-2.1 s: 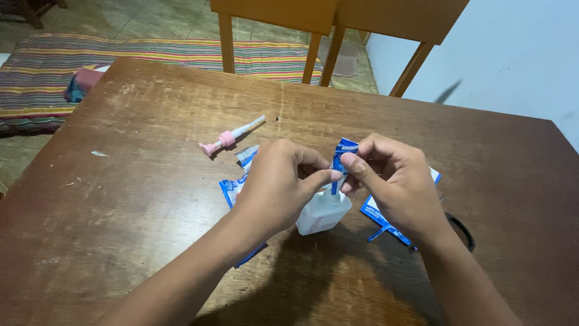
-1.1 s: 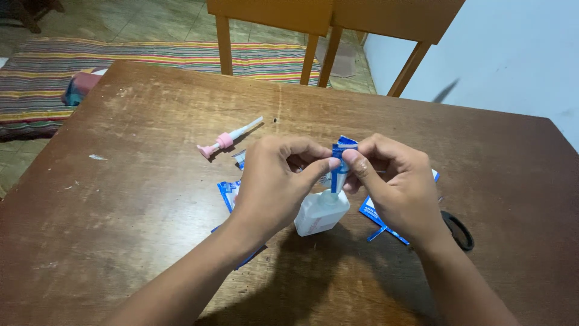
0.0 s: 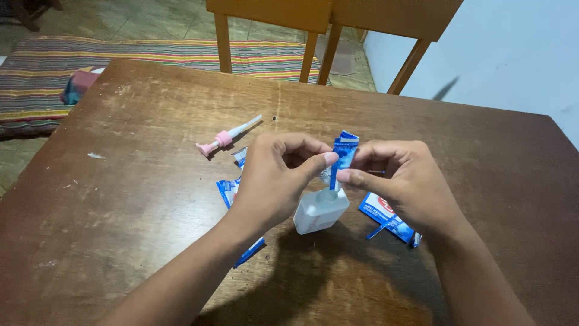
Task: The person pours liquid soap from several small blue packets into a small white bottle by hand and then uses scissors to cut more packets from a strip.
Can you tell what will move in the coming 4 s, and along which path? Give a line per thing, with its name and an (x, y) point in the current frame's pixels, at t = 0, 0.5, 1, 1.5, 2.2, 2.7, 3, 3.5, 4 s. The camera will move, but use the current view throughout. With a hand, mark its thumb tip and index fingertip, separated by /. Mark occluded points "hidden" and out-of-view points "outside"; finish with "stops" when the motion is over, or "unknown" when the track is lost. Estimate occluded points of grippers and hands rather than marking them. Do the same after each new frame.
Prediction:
right hand: (337, 177)/(346, 182) (342, 165)/(346, 176) (339, 166)/(348, 178) (339, 167)/(349, 180) (341, 165)/(357, 174) (339, 170)/(358, 177) (339, 171)/(354, 176) (339, 170)/(347, 170) (336, 168)/(336, 172)

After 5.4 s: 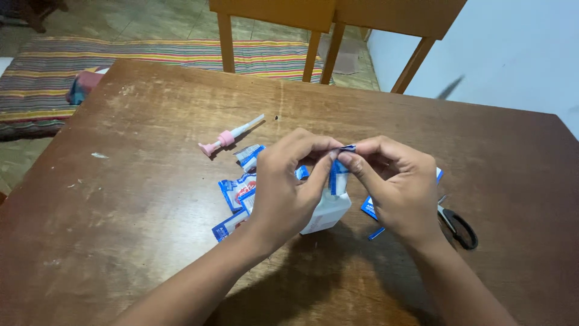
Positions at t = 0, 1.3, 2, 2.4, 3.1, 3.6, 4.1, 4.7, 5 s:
folded blue soap packet: (339, 169) (336, 164) (337, 163) (336, 162) (338, 160) (341, 160) (346, 158) (343, 163) (337, 161)
right hand: (343, 158)/(343, 156) (331, 169)/(339, 170) (334, 172)/(340, 185) (335, 174)/(347, 189) (333, 178)/(344, 190) (347, 161)/(347, 164) (352, 153)/(355, 155) (350, 155)/(353, 163) (344, 160)/(342, 161)

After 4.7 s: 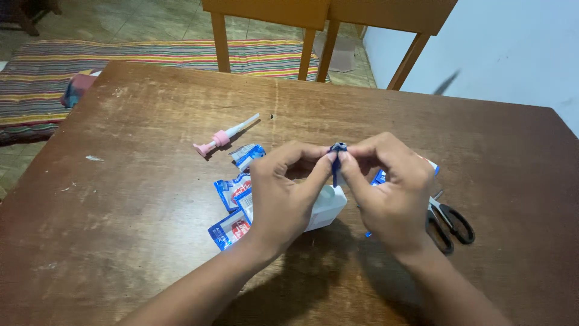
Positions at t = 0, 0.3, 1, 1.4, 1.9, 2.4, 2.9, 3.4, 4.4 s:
folded blue soap packet: (337, 161) (331, 160) (338, 169) (328, 167) (331, 165) (330, 162) (323, 161) (322, 159) (295, 141)
left hand: (333, 155)/(335, 157) (327, 149)/(331, 150) (343, 155)/(342, 158) (331, 150)/(333, 153) (331, 149)/(337, 156) (344, 159)/(342, 160) (330, 152)/(333, 153) (329, 148)/(329, 146) (306, 124)/(304, 133)
right hand: (343, 153)/(347, 161) (338, 158)/(336, 159) (336, 159)/(346, 159) (326, 165)/(327, 158) (326, 169)/(331, 177) (332, 167)/(333, 180) (325, 172)/(326, 179) (322, 176)/(325, 183) (332, 161)/(319, 189)

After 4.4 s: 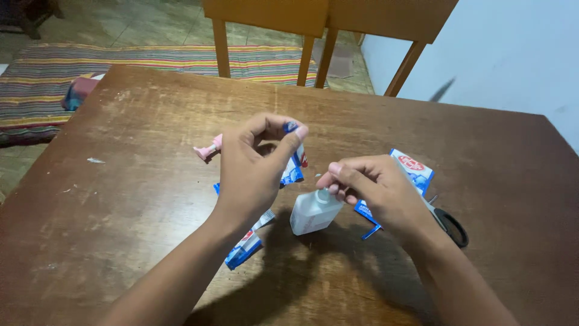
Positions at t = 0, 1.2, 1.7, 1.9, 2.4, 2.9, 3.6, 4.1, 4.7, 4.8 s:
left hand: (305, 129)/(303, 138) (333, 233)/(315, 168) (332, 220)/(328, 191) (332, 220)/(327, 192) (332, 221)/(326, 191) (333, 220)/(327, 193) (333, 220)/(327, 192) (331, 219)/(329, 192) (332, 220)/(329, 192) (328, 216)/(324, 190)
right hand: (330, 165)/(318, 192) (358, 163)/(324, 186) (360, 185)/(333, 184) (391, 179)/(348, 167) (365, 226)/(337, 173) (405, 208)/(373, 165) (381, 225)/(360, 172) (347, 256)/(331, 201) (346, 261)/(335, 207) (350, 260)/(338, 206)

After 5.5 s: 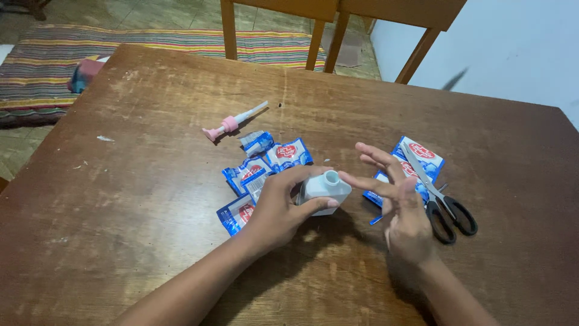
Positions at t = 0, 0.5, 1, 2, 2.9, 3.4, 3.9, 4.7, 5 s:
small white bottle: (325, 190) (333, 197) (329, 188) (335, 196) stops
black-handled scissors: (434, 193) (434, 193) (434, 193) (434, 193) (438, 193) (435, 194) (435, 189) (464, 170) (490, 166)
strip of blue soap packets: (405, 175) (405, 175) (405, 175) (405, 175) (405, 175) (405, 175) (414, 178) (410, 177) (416, 152)
left hand: (337, 203)/(335, 174) (346, 210)/(345, 174) (337, 199)/(334, 164) (412, 247)/(425, 221) (395, 178)/(380, 163) (394, 176)/(379, 160) (402, 167)/(384, 160) (403, 147)/(399, 147) (417, 112)/(409, 115)
right hand: (414, 178)/(344, 176) (336, 177)/(356, 129) (417, 157)/(369, 138) (429, 197)/(428, 176) (452, 216)/(461, 205) (446, 214)/(462, 209) (445, 223)/(460, 216) (454, 195)/(454, 204) (493, 177)/(470, 192)

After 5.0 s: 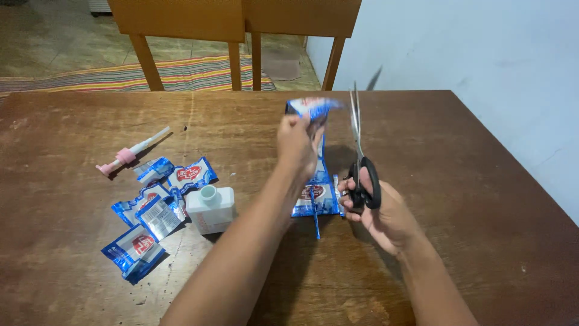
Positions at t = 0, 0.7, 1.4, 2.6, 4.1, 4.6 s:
black-handled scissors: (359, 157) (356, 171) (356, 218) (346, 205) (340, 208) (338, 204)
strip of blue soap packets: (315, 154) (310, 131) (312, 133) (314, 137) stops
left hand: (303, 117)/(299, 120) (307, 154)/(298, 158) (305, 159)/(299, 167) (306, 165)/(300, 175) (310, 166)/(312, 177) (310, 166)/(312, 171)
right hand: (361, 167)/(349, 185) (361, 184)/(349, 208) (370, 229)/(361, 260) (352, 217)/(347, 243) (342, 218)/(341, 250) (341, 212)/(338, 242)

